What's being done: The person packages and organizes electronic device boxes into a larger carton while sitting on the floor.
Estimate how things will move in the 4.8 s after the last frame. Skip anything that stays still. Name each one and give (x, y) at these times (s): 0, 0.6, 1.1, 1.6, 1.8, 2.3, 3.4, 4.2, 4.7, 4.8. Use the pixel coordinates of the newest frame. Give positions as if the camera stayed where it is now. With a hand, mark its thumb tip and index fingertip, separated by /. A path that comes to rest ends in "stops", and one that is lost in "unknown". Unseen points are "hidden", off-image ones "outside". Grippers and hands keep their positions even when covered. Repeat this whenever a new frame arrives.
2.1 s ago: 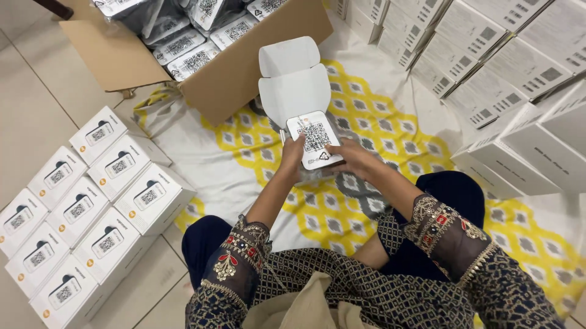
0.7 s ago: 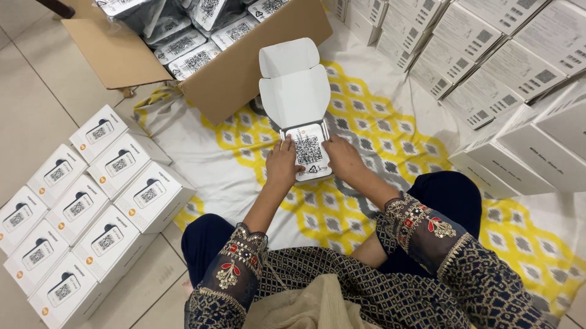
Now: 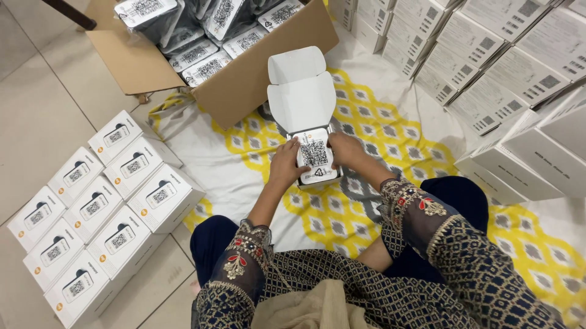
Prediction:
white product box with hinged lid: (309, 133) (305, 125) (312, 149) (312, 148) (312, 147) (313, 148) (318, 161) (322, 176) stops
left hand: (308, 170)/(298, 142) (254, 101)/(269, 108) (273, 118)/(278, 121) (282, 118)/(293, 125) (280, 117)/(293, 124) (285, 124)/(292, 126) (303, 151)/(295, 135) (301, 181)/(294, 173) (299, 152)/(289, 155) (299, 154)/(295, 162)
right hand: (337, 164)/(331, 144) (335, 92)/(328, 101) (330, 104)/(322, 114) (326, 108)/(319, 118) (324, 108)/(320, 115) (322, 112)/(321, 122) (323, 146)/(332, 124) (342, 166)/(341, 166) (347, 142)/(346, 146) (346, 144)/(344, 148)

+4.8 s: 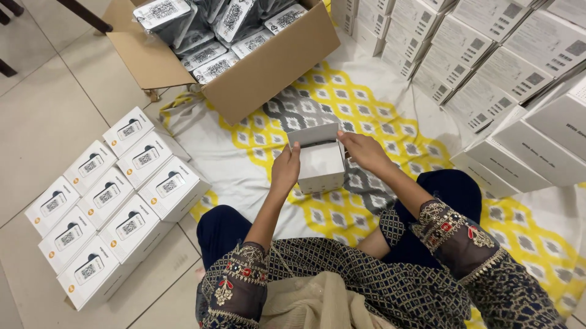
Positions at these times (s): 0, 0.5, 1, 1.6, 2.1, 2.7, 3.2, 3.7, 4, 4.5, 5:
white product box with hinged lid: (318, 160) (319, 167) (319, 170) (319, 175) (290, 163) (104, 215) (32, 245) (44, 240) (24, 242) stops
plastic-wrapped QR code device: (216, 69) (216, 69) (216, 69) (216, 69) (216, 69) (216, 69) (216, 69) (216, 69) (216, 69) (216, 69) (214, 90)
left hand: (297, 144)/(295, 153) (292, 143)/(292, 161) (299, 170)/(292, 164) (300, 175)/(289, 166) (262, 160)/(263, 159) (89, 235)/(96, 236) outside (20, 266)/outside (52, 215)/(28, 210) (186, 82)/(176, 64) (218, 107)/(184, 87)
right hand: (340, 133)/(339, 139) (338, 123)/(346, 151) (336, 164)/(345, 152) (331, 173)/(337, 149) (287, 145)/(294, 145) (91, 226)/(131, 182) (18, 235)/(40, 218) (57, 239)/(74, 225) (77, 217)/(93, 205) (201, 83)/(202, 77) (223, 100)/(229, 96)

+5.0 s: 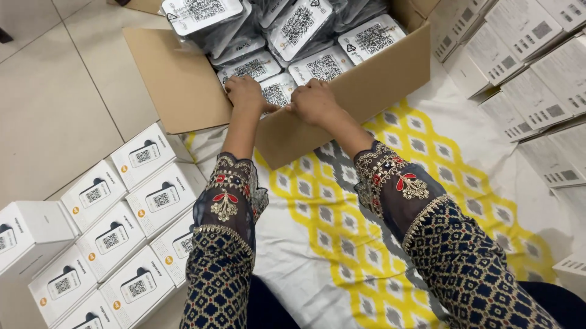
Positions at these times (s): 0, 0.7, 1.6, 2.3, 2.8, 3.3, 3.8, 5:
plastic-wrapped QR code device: (277, 92) (280, 96) (283, 84) (368, 174) (390, 190) (419, 200) stops
white product box with hinged lid: outside outside outside outside outside outside outside (383, 225)
left hand: (276, 112)/(239, 83) (274, 95)/(237, 85) (280, 87)/(254, 71) (341, 172)/(356, 168) (373, 182)/(364, 180) (547, 161)/(528, 134) outside (383, 214)/(369, 192)
right hand: (288, 108)/(294, 104) (293, 112)/(297, 98) (292, 108)/(297, 81) (420, 173)/(399, 167) (410, 198)/(403, 194) (552, 194)/outside outside (375, 271)/(399, 245)

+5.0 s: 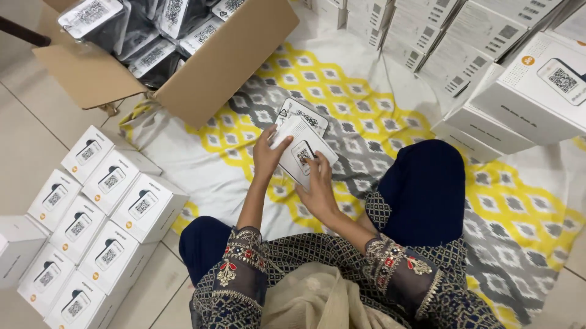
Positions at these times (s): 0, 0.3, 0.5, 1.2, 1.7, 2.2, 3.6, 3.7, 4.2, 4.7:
white product box with hinged lid: (303, 153) (303, 154) (299, 161) (297, 177) (291, 162) (287, 155) (303, 132) (303, 133) (308, 145) (312, 144)
left hand: (293, 139)/(280, 128) (290, 148)/(269, 140) (280, 146)/(269, 145) (274, 155)/(272, 155) (262, 155)/(267, 149) (254, 155)/(268, 149) (304, 159)/(290, 131) (311, 164)/(286, 131) (319, 168)/(288, 133) (316, 171)/(280, 130)
right hand: (297, 186)/(307, 157) (306, 177)/(335, 142) (299, 188)/(327, 142) (305, 209)/(273, 154) (293, 185)/(264, 146) (282, 162)/(275, 147) (309, 162)/(322, 91) (318, 164)/(317, 95) (313, 159)/(312, 100) (310, 154)/(308, 101)

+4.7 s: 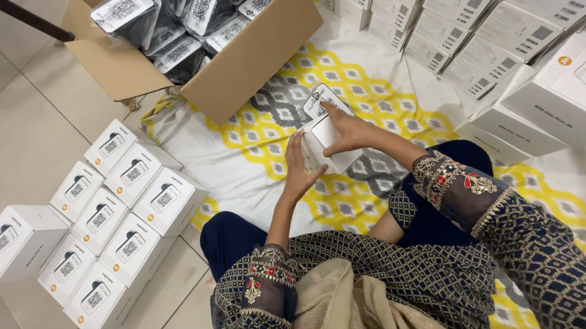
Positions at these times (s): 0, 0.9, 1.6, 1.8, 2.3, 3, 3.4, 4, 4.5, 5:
plastic-wrapped QR code device: (326, 103) (326, 103) (326, 103) (326, 103) (326, 103) (326, 103) (322, 119) (347, 106) (306, 150) (305, 156)
white product box with hinged lid: (328, 145) (321, 149) (302, 164) (293, 162) (294, 166) (288, 154) (288, 151) (288, 147) (282, 146) (282, 146)
left hand: (333, 172)/(298, 131) (305, 157)/(295, 138) (286, 170)/(287, 159) (291, 170)/(292, 158) (275, 174)/(267, 177) (263, 143)/(265, 147) (260, 137)/(267, 154) (261, 144)/(237, 145) (282, 142)/(285, 141) (301, 162)/(295, 148)
right hand: (327, 155)/(325, 103) (312, 162)/(305, 112) (301, 209)/(280, 147) (303, 197)/(276, 149) (306, 204)/(277, 182) (288, 65)/(283, 61) (315, 142)/(332, 94) (331, 123)/(368, 87) (329, 155)/(280, 130) (328, 156)/(278, 137)

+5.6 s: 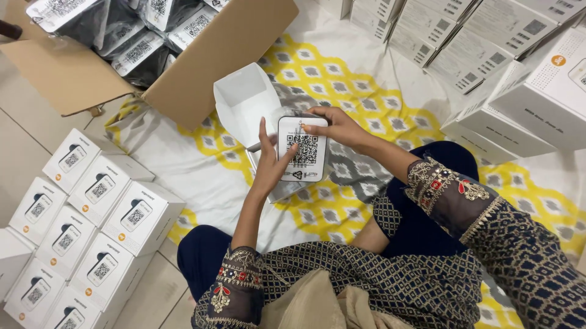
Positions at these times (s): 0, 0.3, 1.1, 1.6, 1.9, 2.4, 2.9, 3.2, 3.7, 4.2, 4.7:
plastic-wrapped QR code device: (302, 149) (290, 159) (278, 163) (278, 167) (275, 171) (266, 170) (269, 169) (272, 167) (272, 173) stops
white product box with hinged lid: (266, 146) (266, 146) (266, 146) (266, 146) (266, 146) (266, 146) (266, 146) (271, 139) (270, 136) (280, 159) (280, 163)
left hand: (296, 147)/(264, 120) (284, 149)/(267, 127) (268, 150)/(259, 147) (268, 152)/(257, 150) (264, 154)/(255, 159) (270, 158)/(246, 152) (270, 154)/(245, 149) (255, 143)/(239, 142) (230, 132)/(243, 126) (244, 138)/(257, 128) (247, 140)/(259, 130)
right hand: (305, 130)/(301, 123) (288, 132)/(285, 126) (273, 138)/(277, 131) (275, 136)/(279, 124) (276, 141)/(273, 135) (289, 153)/(294, 134) (283, 153)/(290, 130) (285, 144)/(300, 115) (297, 91)/(284, 100) (289, 117)/(282, 114) (287, 126)/(279, 121)

